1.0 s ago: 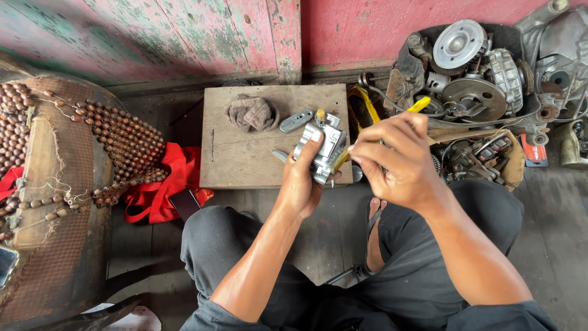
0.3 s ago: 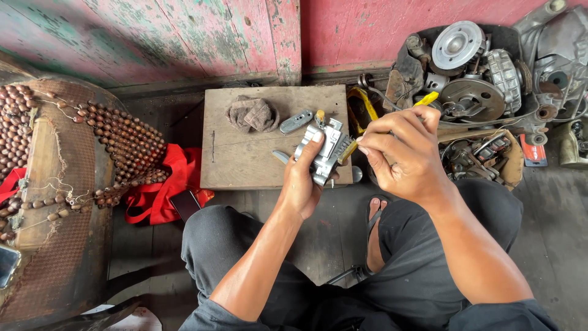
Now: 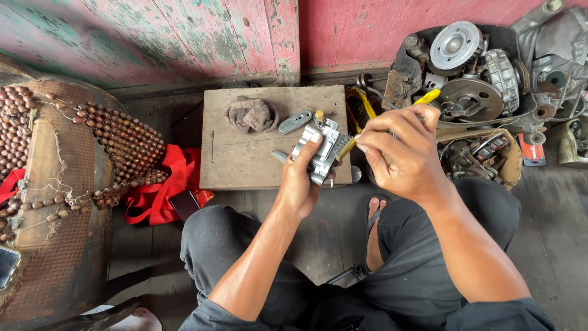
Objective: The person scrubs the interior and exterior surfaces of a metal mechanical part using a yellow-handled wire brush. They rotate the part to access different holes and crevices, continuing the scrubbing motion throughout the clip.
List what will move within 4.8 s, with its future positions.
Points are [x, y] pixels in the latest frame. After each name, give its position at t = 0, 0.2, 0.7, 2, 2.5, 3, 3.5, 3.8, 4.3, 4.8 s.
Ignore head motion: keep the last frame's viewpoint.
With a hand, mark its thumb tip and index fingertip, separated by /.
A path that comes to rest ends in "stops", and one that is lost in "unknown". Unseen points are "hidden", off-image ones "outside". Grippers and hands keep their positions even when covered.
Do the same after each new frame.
yellow-handled wire brush: [388, 124] [383, 129] [392, 124] [388, 126] [404, 115] [406, 115] [384, 137] [382, 137] [399, 121] [390, 130]
left hand: [319, 136]/[330, 145] [320, 137]/[331, 146] [323, 138]/[334, 146] [323, 139]/[334, 129] [321, 138]/[339, 146] [315, 133]/[342, 148] [317, 135]/[340, 143] [315, 133]/[335, 130] [311, 134]/[331, 126] [312, 134]/[331, 126]
right hand: [359, 137]/[359, 144] [353, 143]/[355, 151] [362, 137]/[362, 145] [362, 138]/[363, 146] [371, 129]/[373, 134] [374, 126]/[376, 134] [355, 147]/[357, 154] [353, 151]/[356, 156] [366, 137]/[369, 140] [359, 145]/[361, 151]

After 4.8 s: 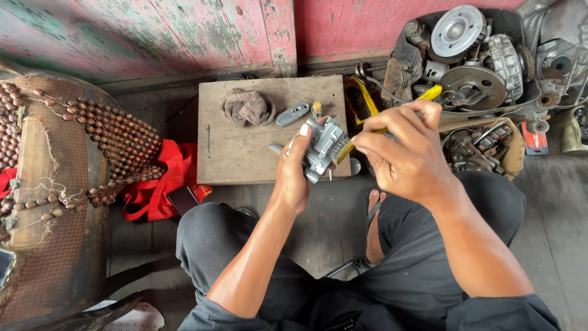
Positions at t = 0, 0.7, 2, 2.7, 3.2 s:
yellow-handled wire brush: [388, 123] [402, 125] [382, 136] [403, 120] [393, 127]
left hand: [308, 128]/[328, 119] [295, 128]/[332, 129] [287, 125]/[327, 123] [299, 130]/[306, 114] [293, 127]/[306, 118]
right hand: [355, 139]/[358, 145] [374, 124]/[375, 121] [350, 147]/[350, 152] [374, 124]/[377, 125] [357, 135]/[359, 138]

